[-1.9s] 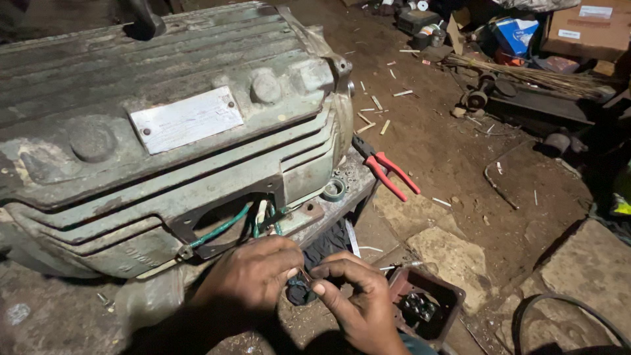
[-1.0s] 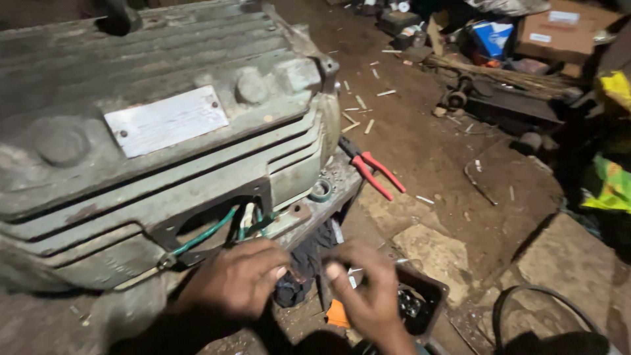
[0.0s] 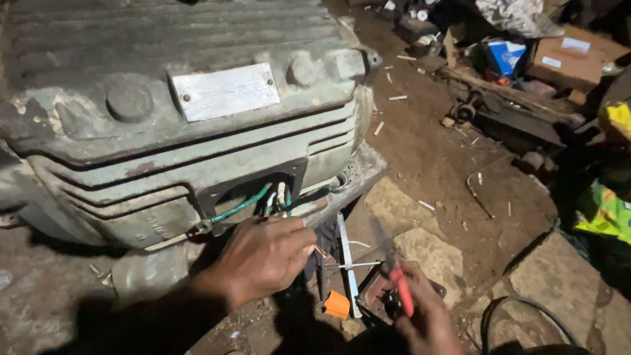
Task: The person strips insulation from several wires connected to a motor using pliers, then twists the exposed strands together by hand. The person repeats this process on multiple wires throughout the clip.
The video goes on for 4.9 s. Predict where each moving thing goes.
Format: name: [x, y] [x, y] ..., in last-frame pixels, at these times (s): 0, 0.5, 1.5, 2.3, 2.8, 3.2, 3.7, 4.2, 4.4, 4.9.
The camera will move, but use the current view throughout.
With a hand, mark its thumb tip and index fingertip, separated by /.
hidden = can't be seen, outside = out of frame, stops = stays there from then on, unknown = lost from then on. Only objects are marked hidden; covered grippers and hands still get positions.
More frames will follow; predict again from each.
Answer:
red-handled pliers: [395, 271] [368, 274] [387, 313] [367, 292] [379, 330] [364, 300] [363, 306] [385, 335] [374, 304] [366, 294]
left hand: [307, 252]/[311, 246] [307, 243]/[306, 246] [305, 245]/[316, 242] [303, 244]/[316, 244] [303, 250]/[316, 245] [306, 243]/[316, 241] [305, 243]/[320, 244] [298, 242]/[314, 244] [299, 237]/[314, 241] [310, 240]/[317, 242]
right hand: [403, 317]/[397, 271] [391, 303]/[382, 271] [385, 340]/[376, 304] [386, 335]/[379, 296] outside/[366, 321] [387, 348]/[375, 303] [383, 344]/[379, 310] outside/[374, 325] [402, 344]/[384, 306] [386, 344]/[377, 298]

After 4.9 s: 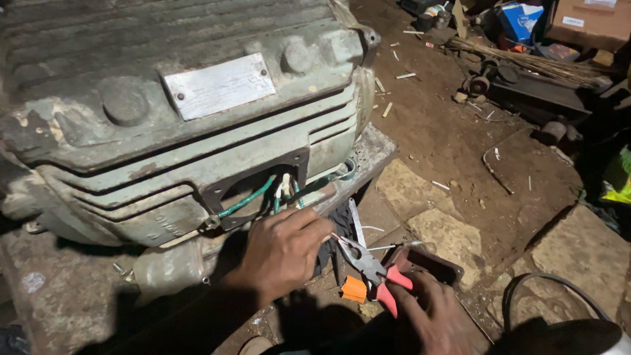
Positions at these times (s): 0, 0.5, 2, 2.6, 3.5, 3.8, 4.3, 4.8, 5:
red-handled pliers: [381, 279] [363, 306] [386, 335] [384, 284] [406, 297] [388, 277] [386, 292] [379, 293] [380, 292]
motor lead wires with bare copper ends: [334, 237] [329, 243] [325, 243] [333, 238] [335, 239] [334, 237] [308, 229] [310, 231] [320, 233]
left hand: [321, 228]/[329, 230] [307, 233]/[326, 233] [310, 234]/[320, 235] [322, 234]/[325, 231] [316, 234]/[326, 232] [313, 230]/[330, 226] [288, 238]/[290, 240] [311, 242]/[299, 243] [312, 240]/[320, 219]
right hand: [404, 327]/[393, 281] [372, 353]/[364, 311] [387, 351]/[382, 309] [409, 342]/[388, 286] [414, 338]/[403, 300] [412, 329]/[402, 284] [416, 327]/[398, 294] [408, 329]/[388, 294] [415, 330]/[388, 292]

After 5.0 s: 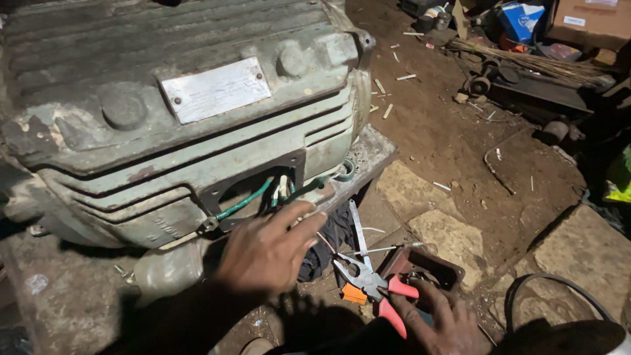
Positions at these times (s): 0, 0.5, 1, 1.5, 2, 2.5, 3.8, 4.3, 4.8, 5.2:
red-handled pliers: [382, 293] [384, 282] [370, 313] [390, 278] [383, 292] [401, 315] [384, 291] [384, 283] [383, 292] [383, 278]
motor lead wires with bare copper ends: [319, 235] [327, 235] [323, 239] [331, 235] [333, 238] [333, 236] [330, 239] [332, 237] stops
left hand: [312, 242]/[320, 220] [315, 235]/[319, 228] [299, 230]/[315, 229] [319, 235]/[320, 229] [312, 224]/[324, 227] [320, 230]/[323, 227] [319, 235]/[320, 230] [318, 228]/[322, 227] stops
right hand: [416, 331]/[389, 293] [413, 330]/[396, 290] outside/[368, 319] [421, 325]/[402, 281] [414, 334]/[399, 300] [411, 345]/[395, 309] [417, 331]/[393, 290] [421, 324]/[398, 294] [412, 333]/[393, 304] [410, 306]/[416, 274]

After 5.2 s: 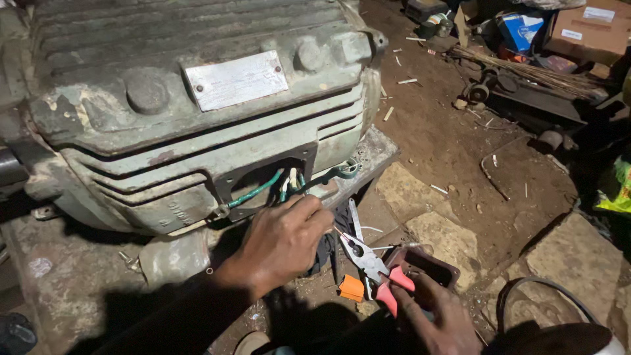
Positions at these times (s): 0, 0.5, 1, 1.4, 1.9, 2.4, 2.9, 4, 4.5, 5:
red-handled pliers: [381, 276] [365, 306] [378, 285] [370, 283] [400, 246] [390, 159] [368, 159] [374, 169] stops
motor lead wires with bare copper ends: [337, 231] [329, 236] [324, 229] [322, 231] [316, 227] [301, 236] [303, 233] [310, 233] [306, 230] [307, 226]
left hand: [322, 224]/[326, 223] [309, 227]/[324, 226] [309, 229]/[319, 223] [303, 240]/[323, 218] [292, 210]/[296, 216] [306, 217]/[306, 214] [297, 209]/[303, 223] [308, 214]/[309, 231] [303, 212]/[307, 219] [300, 204]/[307, 213]
right hand: [405, 304]/[412, 273] [383, 352]/[372, 319] [401, 334]/[387, 286] [377, 343]/[380, 284] [411, 303]/[401, 259] [400, 186]/[397, 168] [375, 184]/[376, 172] [317, 251]/[329, 258] [310, 252]/[322, 253] [316, 250]/[324, 251]

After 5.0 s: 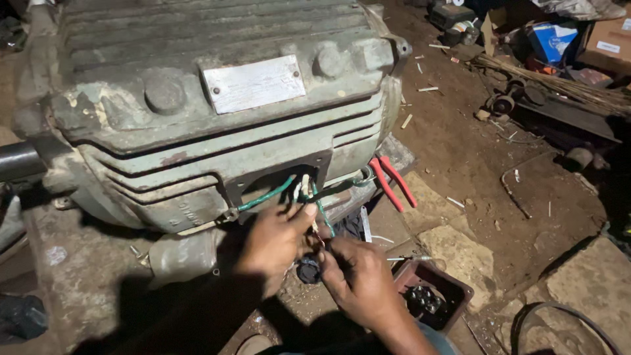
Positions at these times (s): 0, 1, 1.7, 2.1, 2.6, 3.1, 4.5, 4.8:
motor lead wires with bare copper ends: [317, 232] [309, 230] [312, 234] [314, 239] [313, 231] [308, 217] [305, 221] [306, 225]
left hand: [311, 208]/[317, 219] [305, 205]/[311, 211] [309, 217]/[315, 235] [309, 225]/[321, 240] [305, 206]/[314, 214] [311, 207]/[316, 218] [270, 238]/[277, 215] [299, 195]/[292, 207]
right hand: [323, 257]/[332, 259] [317, 263]/[323, 258] [321, 258]/[328, 257] [322, 261]/[335, 264] [322, 256]/[335, 265] [313, 230]/[325, 232] [317, 242]/[319, 248] [309, 245]/[315, 257]

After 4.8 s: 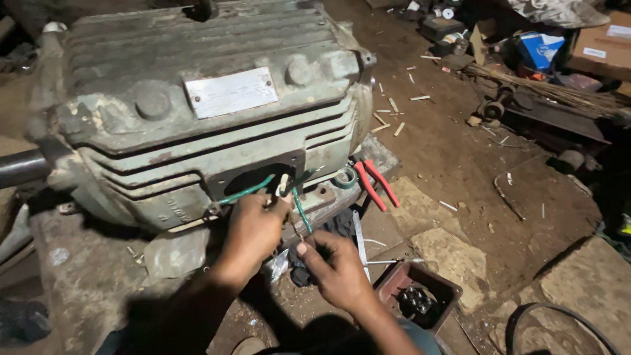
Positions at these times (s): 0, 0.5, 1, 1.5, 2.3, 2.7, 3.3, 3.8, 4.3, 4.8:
motor lead wires with bare copper ends: [296, 227] [294, 225] [296, 230] [281, 210] [288, 233] [287, 237] [285, 205] [298, 232] [293, 234] [292, 220]
short white insulation sleeve: [262, 231] [278, 228] [269, 221] [261, 214] [267, 247] [268, 246] [270, 244] [272, 243] hidden hidden
left hand: [289, 199]/[284, 211] [296, 219]/[298, 233] [285, 212]/[291, 230] [281, 209]/[280, 216] [292, 253]/[296, 267] [289, 229]/[280, 233] [281, 219]/[277, 221] [301, 241]/[303, 255] [292, 234]/[290, 240] [293, 230]/[290, 233]
right hand: [299, 245]/[305, 258] [300, 253]/[309, 261] [302, 256]/[309, 265] [277, 268]/[283, 249] [289, 272]/[299, 280] [287, 268]/[299, 274] [301, 244]/[303, 195] [312, 247]/[314, 254] [291, 265]/[309, 258] [304, 263]/[302, 250]

